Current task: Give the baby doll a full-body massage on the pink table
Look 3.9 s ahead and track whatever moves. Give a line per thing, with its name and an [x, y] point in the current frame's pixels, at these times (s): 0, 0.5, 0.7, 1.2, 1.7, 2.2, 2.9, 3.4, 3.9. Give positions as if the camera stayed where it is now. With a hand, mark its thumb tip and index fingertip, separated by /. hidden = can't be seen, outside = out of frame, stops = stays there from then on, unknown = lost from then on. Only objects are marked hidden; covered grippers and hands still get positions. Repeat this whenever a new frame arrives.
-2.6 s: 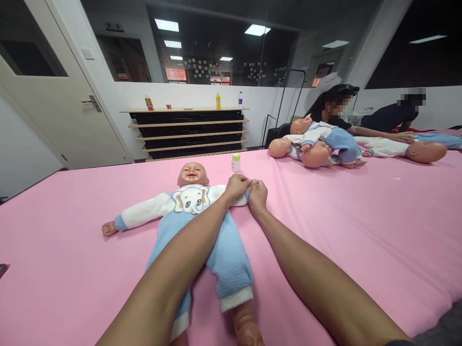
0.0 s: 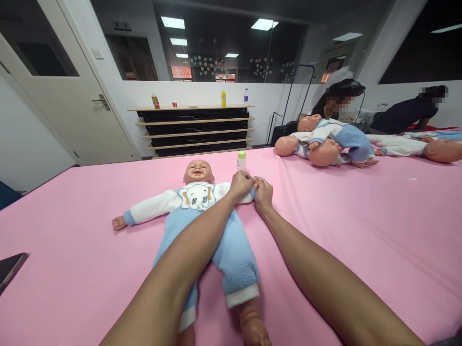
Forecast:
left hand: [256, 179]/[253, 183] [255, 182]/[256, 178] [253, 179]/[255, 178] [250, 176]/[252, 172] [200, 168]/[205, 159] [126, 229]/[129, 222] [115, 215]/[110, 208] [114, 212]/[119, 209] [112, 212]/[121, 208]
right hand: [260, 178]/[253, 182] [262, 178]/[256, 181] [258, 178]/[255, 181] [258, 178]/[257, 183] [258, 186]/[260, 181] [265, 188]/[262, 183] [99, 210]/[104, 208] [103, 210]/[111, 211] [108, 207]/[111, 209]

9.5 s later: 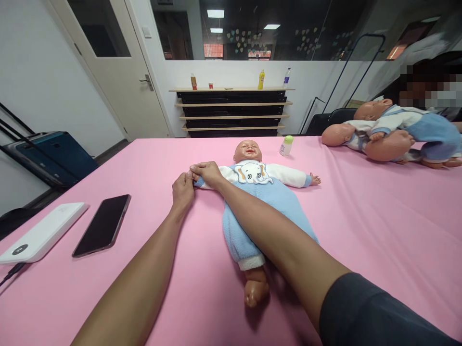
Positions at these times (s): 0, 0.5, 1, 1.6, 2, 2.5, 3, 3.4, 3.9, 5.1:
baby doll in blue and white elephant romper: [256, 192] [256, 192] [255, 192] [252, 188] [269, 198] [303, 226] [302, 220] [296, 215] [287, 214] [287, 213]

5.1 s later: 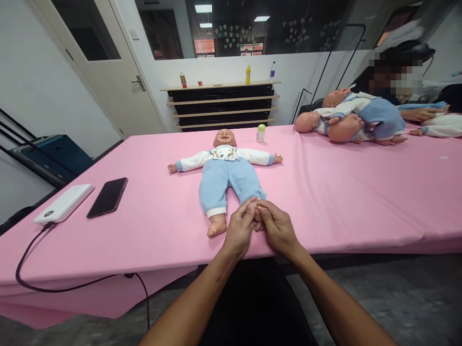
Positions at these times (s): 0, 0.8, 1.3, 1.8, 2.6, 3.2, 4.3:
left hand: [255, 205]/[259, 197] [248, 204]/[256, 197] [258, 217]/[255, 201] [227, 231]/[217, 216] [221, 229]/[224, 216] [209, 228]/[212, 212] [208, 226]/[205, 209]
right hand: [261, 211]/[253, 203] [256, 214]/[253, 204] [264, 208]/[258, 207] [260, 211]/[254, 208] [260, 218]/[254, 207] [217, 233]/[204, 218] [207, 222]/[200, 213]

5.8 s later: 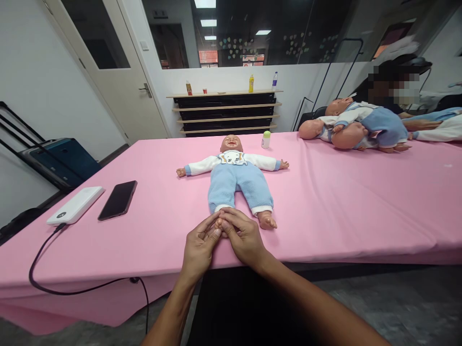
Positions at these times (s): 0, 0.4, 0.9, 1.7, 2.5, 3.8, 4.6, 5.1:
left hand: [222, 228]/[220, 211] [225, 228]/[221, 211] [224, 228]/[221, 212] [222, 228]/[218, 212] [226, 229]/[222, 211] [221, 228]/[219, 211] [221, 227]/[220, 214] [215, 221]/[211, 213]
right hand: [224, 224]/[217, 216] [221, 226]/[217, 215] [223, 225]/[217, 216] [227, 224]/[217, 214] [221, 227]/[220, 215] [227, 222]/[218, 214] [228, 227]/[221, 211] [282, 208]/[283, 196]

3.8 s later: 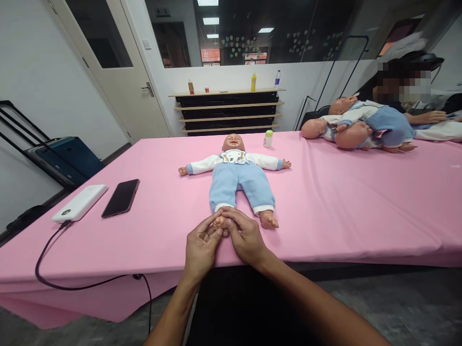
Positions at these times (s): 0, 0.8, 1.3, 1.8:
baby doll in blue and white elephant romper: [237, 171] [238, 170] [244, 170] [247, 169]
left hand: [223, 226]/[220, 210] [223, 226]/[222, 212] [217, 219]/[213, 212] [228, 195]/[229, 199]
right hand: [229, 221]/[220, 213] [230, 225]/[223, 210] [284, 208]/[285, 195] [260, 202]/[257, 196]

